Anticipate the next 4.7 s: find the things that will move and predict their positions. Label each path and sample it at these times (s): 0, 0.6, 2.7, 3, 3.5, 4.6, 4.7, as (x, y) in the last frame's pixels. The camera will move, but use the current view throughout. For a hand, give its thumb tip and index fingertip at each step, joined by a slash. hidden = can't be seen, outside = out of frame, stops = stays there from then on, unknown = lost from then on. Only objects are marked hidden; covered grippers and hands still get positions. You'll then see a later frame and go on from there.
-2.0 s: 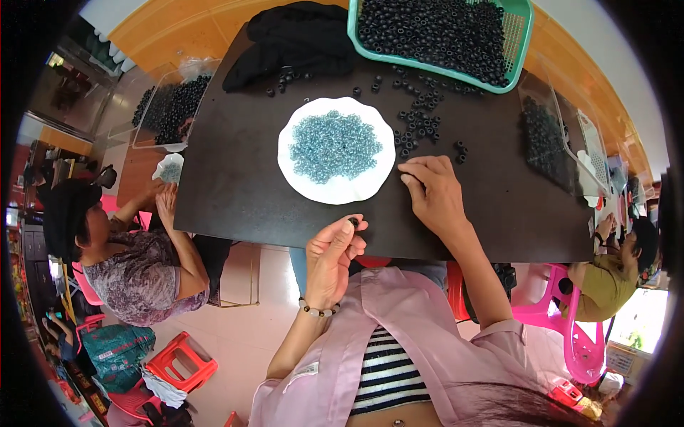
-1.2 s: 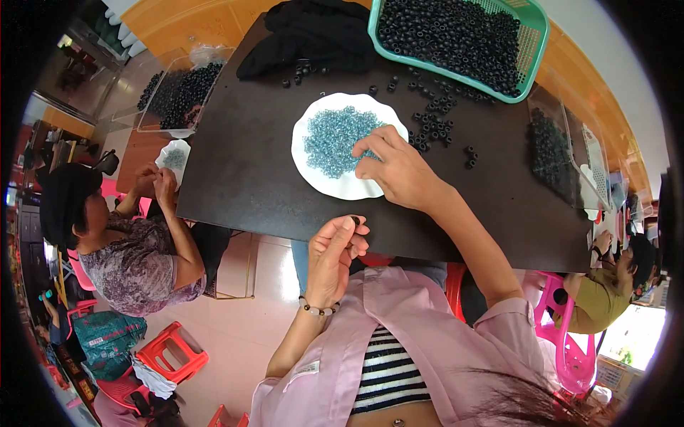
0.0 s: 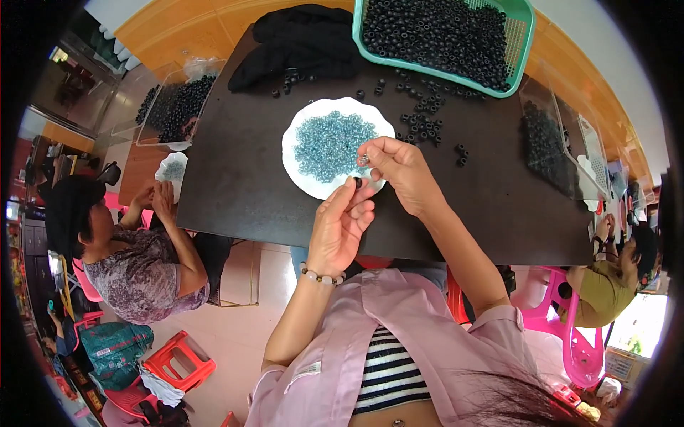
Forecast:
black plastic bead: (357, 183) (347, 202) (354, 206) (348, 213) (347, 208) (359, 208) (358, 209)
small translucent blue bead: hidden hidden hidden hidden (369, 132) (436, 173) (438, 173)
left hand: (346, 183)/(362, 185) (337, 202)/(353, 201) (345, 208)/(361, 205) (339, 217)/(355, 208) (338, 211)/(354, 204) (351, 210)/(364, 209) (351, 210)/(364, 209)
right hand: (369, 152)/(359, 156) (392, 154)/(388, 149) (373, 117)/(368, 113) (367, 118)/(365, 114) (379, 136)/(376, 131) (450, 182)/(449, 170) (453, 183)/(451, 171)

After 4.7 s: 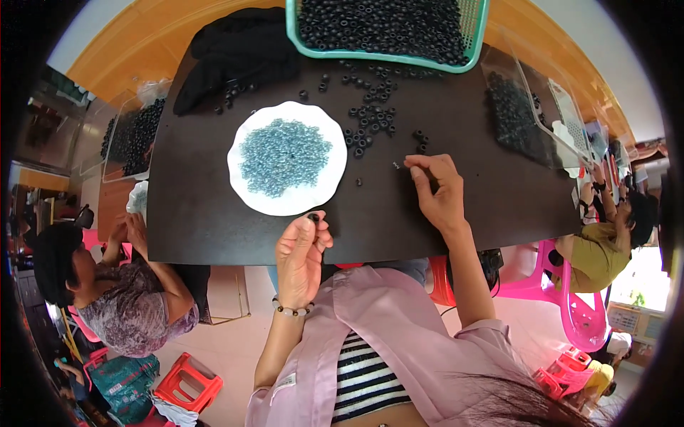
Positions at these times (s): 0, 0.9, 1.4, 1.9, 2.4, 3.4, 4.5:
black plastic bead: (313, 218) (321, 223) (374, 230) (372, 233) (356, 225) (355, 230) (368, 236)
small translucent blue bead: (359, 183) (359, 183) (359, 183) (359, 183) (359, 183) (359, 179) (377, 234)
small translucent blue bead: (397, 164) (415, 147) stops
left hand: (306, 221)/(319, 217) (313, 227)/(327, 221) (361, 229)/(376, 232) (363, 236)/(377, 235) (345, 224)/(363, 226) (343, 231)/(364, 228) (356, 239)/(370, 237)
right hand: (414, 172)/(411, 160) (428, 186)/(428, 182) (390, 230)/(383, 226) (380, 235)/(373, 222) (434, 160)/(431, 155) (371, 183)/(364, 175) (385, 233)/(382, 229)

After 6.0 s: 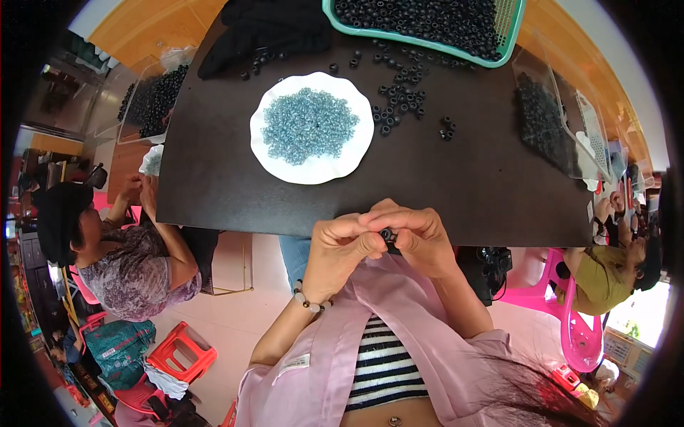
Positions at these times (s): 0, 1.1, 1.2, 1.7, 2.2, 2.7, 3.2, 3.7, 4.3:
black plastic bead: (387, 235) (384, 232) (383, 232) (377, 218) (377, 220) (381, 220) (385, 223) (383, 225) (381, 229)
left hand: (380, 237)/(386, 237) (381, 239)/(384, 237) (381, 237)/(384, 235) (366, 224)/(377, 225) (362, 216)/(376, 228) (367, 218)/(382, 230) (369, 219)/(385, 231) (370, 222)/(385, 233) (371, 228)/(384, 238)
right hand: (404, 241)/(371, 226) (402, 244)/(399, 234) (401, 242)/(398, 232) (397, 221)/(355, 214) (398, 228)/(367, 202) (387, 229)/(389, 220) (391, 237)/(397, 229) (390, 240)/(395, 231) (388, 244)/(387, 224)

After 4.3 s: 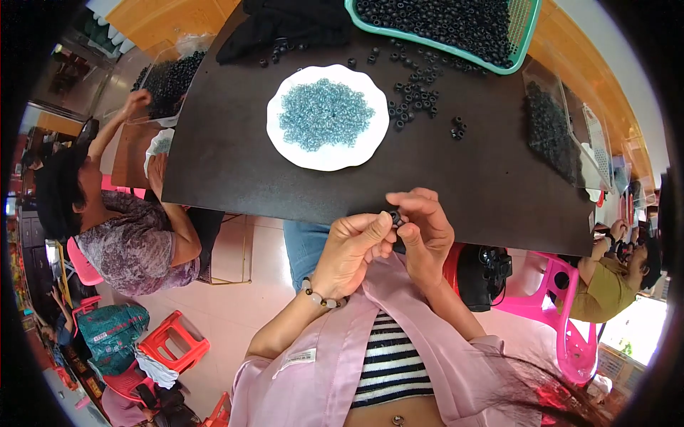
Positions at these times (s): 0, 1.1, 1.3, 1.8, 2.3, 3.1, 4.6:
black plastic bead: (393, 217) (408, 241) (407, 242) (405, 233) (403, 210) (407, 215) hidden
left hand: (383, 215)/(395, 227) (387, 238)/(399, 245) (391, 240)/(399, 248) (395, 234)/(400, 234) (390, 213)/(397, 218) (397, 217)/(401, 220) (369, 192)/(382, 189)
right hand: (399, 231)/(399, 212) (420, 252)/(393, 229) (413, 252)/(391, 228) (409, 239)/(391, 222) (446, 220)/(390, 196) (406, 221)/(397, 202) (466, 146)/(465, 133)

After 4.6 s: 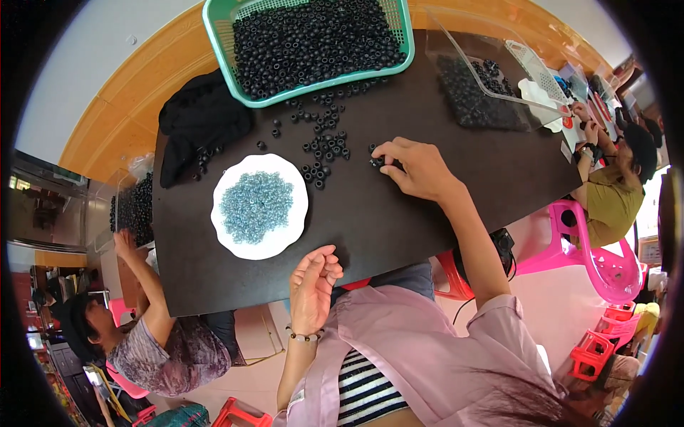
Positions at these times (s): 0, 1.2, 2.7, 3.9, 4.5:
black plastic bead: (377, 162) (352, 245) (338, 255) hidden (324, 249)
small translucent blue bead: (369, 165) (369, 165) (350, 244) hidden hidden
left hand: (318, 256)/(329, 247) (337, 249)/(353, 241) (329, 258)/(343, 252) (333, 254)/(342, 241) (317, 249)/(329, 244)
right hand: (390, 168)/(383, 157) (358, 250)/(355, 239) (357, 231)/(359, 241) (343, 247)/(349, 239) (339, 244)/(341, 237)

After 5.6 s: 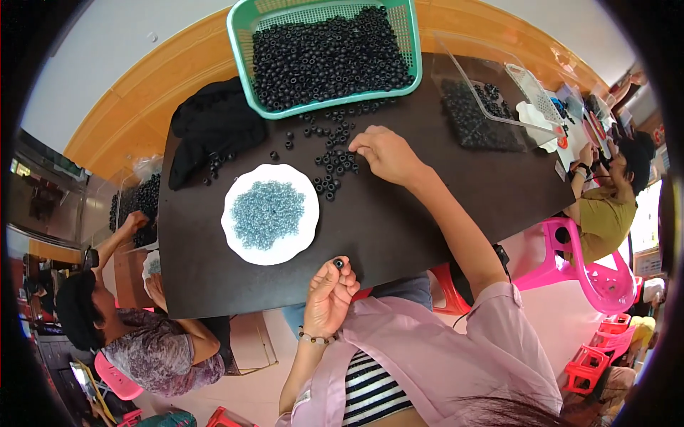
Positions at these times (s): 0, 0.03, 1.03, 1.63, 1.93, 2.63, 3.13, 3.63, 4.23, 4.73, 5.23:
black plastic bead: (339, 264) (339, 264) (341, 262) (348, 267) (349, 269) (352, 271) (353, 273) (349, 283) (352, 289) (357, 293) (358, 296)
small dark bead: hidden hidden (342, 153) (358, 261) (356, 265) (357, 271) (358, 274) (353, 280) hidden hidden hidden
left hand: (327, 266)/(344, 261) (328, 266)/(345, 261) (332, 263)/(347, 258) (335, 270)/(352, 268) (336, 272)/(352, 272) (344, 275)/(355, 271) (347, 277)/(355, 274) (340, 284)/(351, 282) (344, 288)/(354, 286) (345, 293)/(360, 298) (353, 299)/(365, 300)
right hand: (366, 152)/(357, 151) (364, 149)/(356, 149) (354, 152)/(348, 149) (363, 262)/(359, 254) (362, 267)/(358, 259) (360, 272)/(361, 262) (361, 283)/(362, 269) (357, 300)/(338, 277) (355, 308)/(335, 279) (355, 309)/(340, 288) (356, 309)/(346, 291)

